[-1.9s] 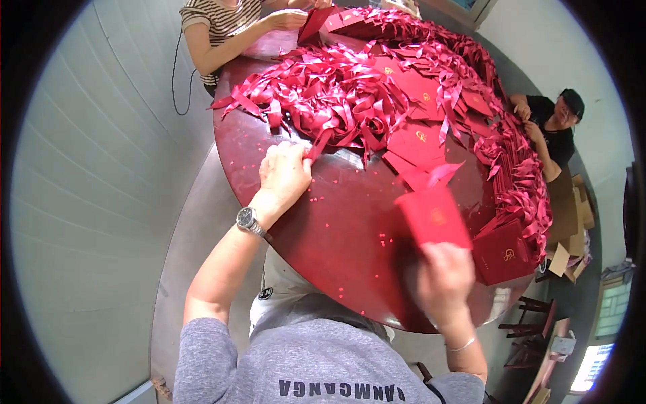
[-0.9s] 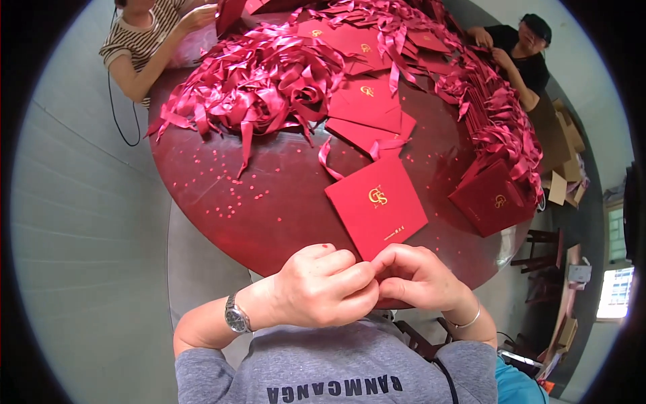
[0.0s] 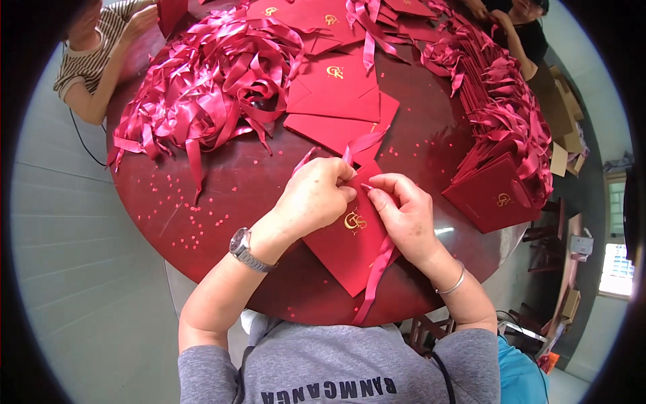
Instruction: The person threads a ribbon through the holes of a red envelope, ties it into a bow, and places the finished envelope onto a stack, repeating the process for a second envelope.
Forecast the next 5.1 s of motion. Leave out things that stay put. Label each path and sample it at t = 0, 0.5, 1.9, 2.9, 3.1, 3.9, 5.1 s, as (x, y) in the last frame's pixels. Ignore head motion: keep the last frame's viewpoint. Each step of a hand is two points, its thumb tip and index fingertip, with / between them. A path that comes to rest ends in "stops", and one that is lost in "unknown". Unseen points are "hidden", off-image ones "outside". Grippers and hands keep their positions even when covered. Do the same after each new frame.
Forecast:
red paper gift bag with gold logo: (351, 230) (342, 222) (348, 240) (345, 255) (350, 264) (376, 240) (357, 207)
pink satin ribbon: (378, 268) (377, 258) (378, 270) (385, 274) (382, 279) (391, 275) (416, 212)
left hand: (348, 193)/(343, 179) (343, 191)/(345, 184) (355, 181)/(359, 174) (349, 196)/(351, 195) (342, 186)/(344, 186) (340, 208)/(343, 187) (313, 166)/(308, 159)
right hand: (373, 190)/(374, 183) (365, 199)/(368, 193) (367, 196)/(374, 173) (369, 218)/(375, 195) (378, 226)/(384, 208) (392, 199)/(401, 169) (450, 297)/(462, 272)

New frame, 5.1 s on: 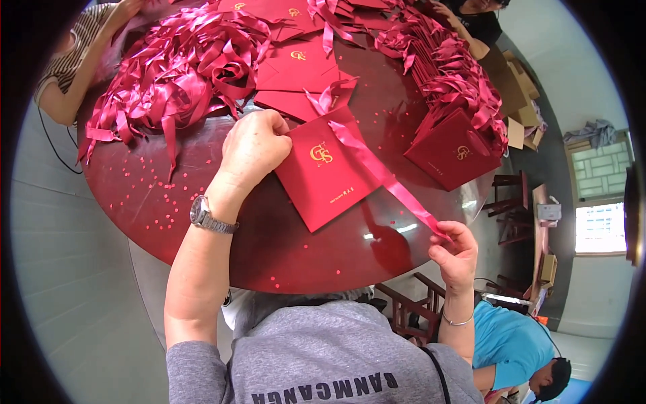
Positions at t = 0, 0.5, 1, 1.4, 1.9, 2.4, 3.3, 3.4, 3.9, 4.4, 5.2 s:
red paper gift bag with gold logo: (326, 170) (335, 178) (341, 180) (343, 177) (342, 176) (349, 168) (354, 166) (348, 166) (359, 161) (355, 178) (355, 198)
pink satin ribbon: (382, 174) (372, 183) (360, 160) (360, 138) (363, 140) (363, 137) (364, 133) (366, 131) (364, 144) (347, 186) (358, 210)
left hand: (280, 139)/(275, 134) (300, 145)/(298, 140) (305, 158)/(302, 148) (304, 155)/(305, 152) (306, 159)/(310, 155) (313, 160)/(319, 149) (311, 153)/(323, 135) (319, 144)/(329, 147) (314, 172)/(321, 167) (316, 171)/(324, 170) (325, 185)/(331, 178)
right hand: (430, 249)/(436, 224) (397, 198)/(390, 188) (346, 142)/(347, 133) (332, 158)/(335, 150) (327, 160)/(332, 158) (329, 160)/(333, 162) (331, 154)/(339, 156) (332, 158)/(340, 159) (332, 182)/(342, 180) (342, 172)/(338, 160) (344, 191)/(351, 184)

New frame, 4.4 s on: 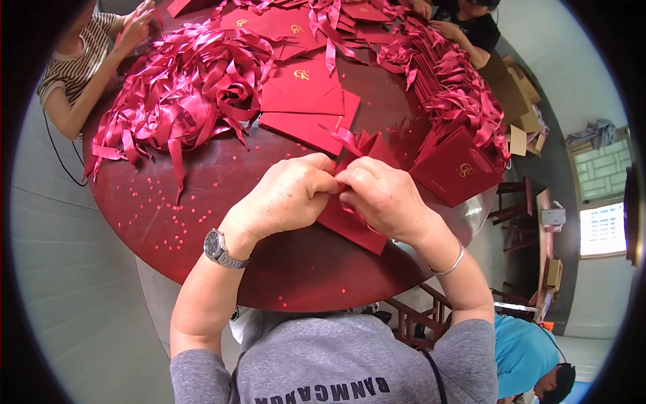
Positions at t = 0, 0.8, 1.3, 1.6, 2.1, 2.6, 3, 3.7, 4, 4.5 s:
red paper gift bag with gold logo: (361, 200) (361, 219) (361, 225) (358, 216) (359, 216) (358, 214) (360, 214) (361, 216) (359, 215) (377, 220)
pink satin ribbon: (353, 208) (364, 231) (346, 221) (362, 215) (366, 201) (352, 201) (342, 188) (345, 189) (341, 186) (360, 185)
left hand: (323, 193)/(331, 192) (332, 207)/(338, 199) (299, 173)/(303, 174) (288, 164)/(293, 165) (326, 158)/(337, 148) (325, 134)/(331, 134) (323, 120)/(324, 120) (291, 162)/(290, 162) (282, 158)/(287, 143) (314, 200)/(302, 159)
right hand: (349, 194)/(345, 183) (350, 213)/(358, 206) (369, 195)/(366, 181) (387, 220)/(389, 205) (382, 226)/(381, 209) (380, 231)/(367, 210) (378, 232)/(365, 211) (375, 236)/(355, 218) (374, 231)/(355, 216) (390, 192)/(396, 168)

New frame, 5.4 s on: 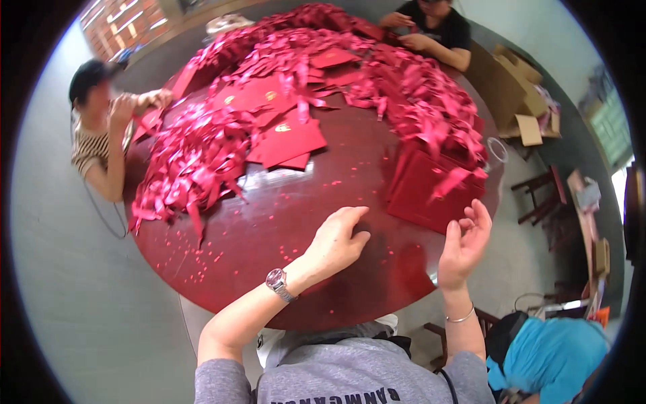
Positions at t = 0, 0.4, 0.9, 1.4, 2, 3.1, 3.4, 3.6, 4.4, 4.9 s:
red paper gift bag with gold logo: (290, 138) (290, 138) (289, 222) (289, 241) (286, 248) (285, 252) (285, 251) (285, 252) (292, 256) (291, 255)
pink satin ribbon: (303, 99) (303, 99) (303, 99) (303, 99) (320, 153) (308, 167) stops
left hand: (364, 233)/(364, 209) (293, 226)/(291, 206) (253, 213)/(243, 195) (269, 230)/(264, 210) (266, 231)/(260, 224) (283, 229)/(288, 222) (283, 231)/(285, 222) (284, 236)/(286, 226) (283, 233)/(286, 215) (282, 236)/(283, 209)
right hand: (454, 224)/(476, 201) (294, 180)/(288, 148) (300, 266)/(291, 241) (333, 187)/(326, 174) (317, 226)/(311, 223) (293, 225)/(291, 221) (293, 224)/(290, 220) (295, 223)/(293, 218) (298, 229)/(295, 225) (297, 231)/(295, 226)

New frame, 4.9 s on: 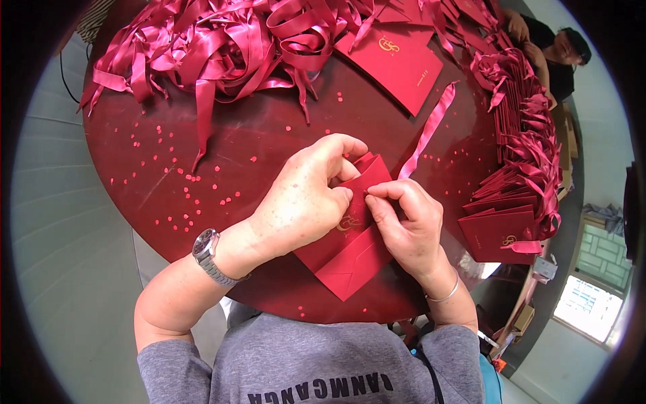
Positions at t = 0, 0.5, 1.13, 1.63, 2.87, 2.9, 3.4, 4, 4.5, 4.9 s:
red paper gift bag with gold logo: (348, 228) (351, 230) (354, 238) (347, 244) (346, 233) (345, 234) (346, 233) (345, 233) (352, 235) (360, 233)
pink satin ribbon: (430, 127) (432, 126) (429, 117) (439, 130) (398, 177) (376, 177) (338, 185) (339, 184) (347, 179) (367, 202)
left hand: (342, 191)/(359, 152) (340, 190)/(363, 142) (347, 196)/(386, 146) (359, 193)/(369, 183) (299, 164)/(307, 158) (287, 155)/(293, 148) (223, 136)/(226, 132) (200, 158)/(204, 136) (302, 245)/(290, 237) (310, 225)/(300, 219)
right hand: (370, 198)/(374, 192) (368, 188)/(371, 182) (366, 166)/(366, 155) (367, 209)/(380, 188) (335, 259)/(339, 223) (335, 259)/(339, 224) (334, 258)/(338, 225) (412, 174)/(406, 162) (432, 116)/(427, 117) (379, 265)/(396, 273)

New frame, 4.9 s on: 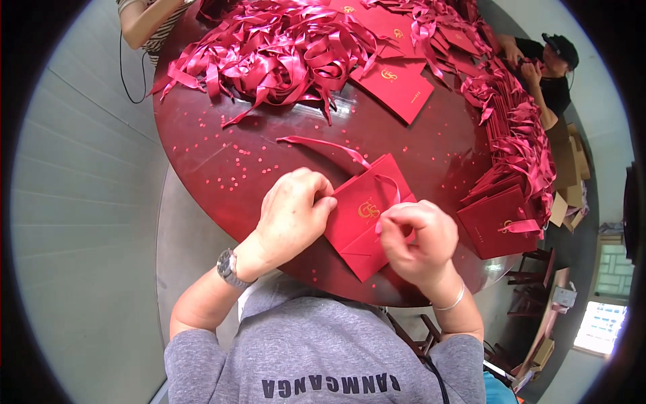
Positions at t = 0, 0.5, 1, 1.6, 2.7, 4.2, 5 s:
red paper gift bag with gold logo: (369, 216) (378, 217) (390, 222) (392, 221) (389, 219) (388, 199) (384, 201)
pink satin ribbon: (368, 167) (390, 161) (408, 162) (410, 167) (408, 166) (389, 135) (388, 148)
left hand: (328, 201)/(321, 194) (348, 193)/(345, 182) (360, 192)/(367, 189) (364, 197)/(377, 193) (364, 199)/(371, 191) (353, 195)/(371, 163) (352, 180)/(358, 177)
right hand: (381, 218)/(392, 217) (375, 190)/(373, 177) (380, 197)/(391, 183) (390, 203)/(394, 193) (380, 207)/(379, 197) (373, 173)/(376, 163) (376, 202)/(388, 180)

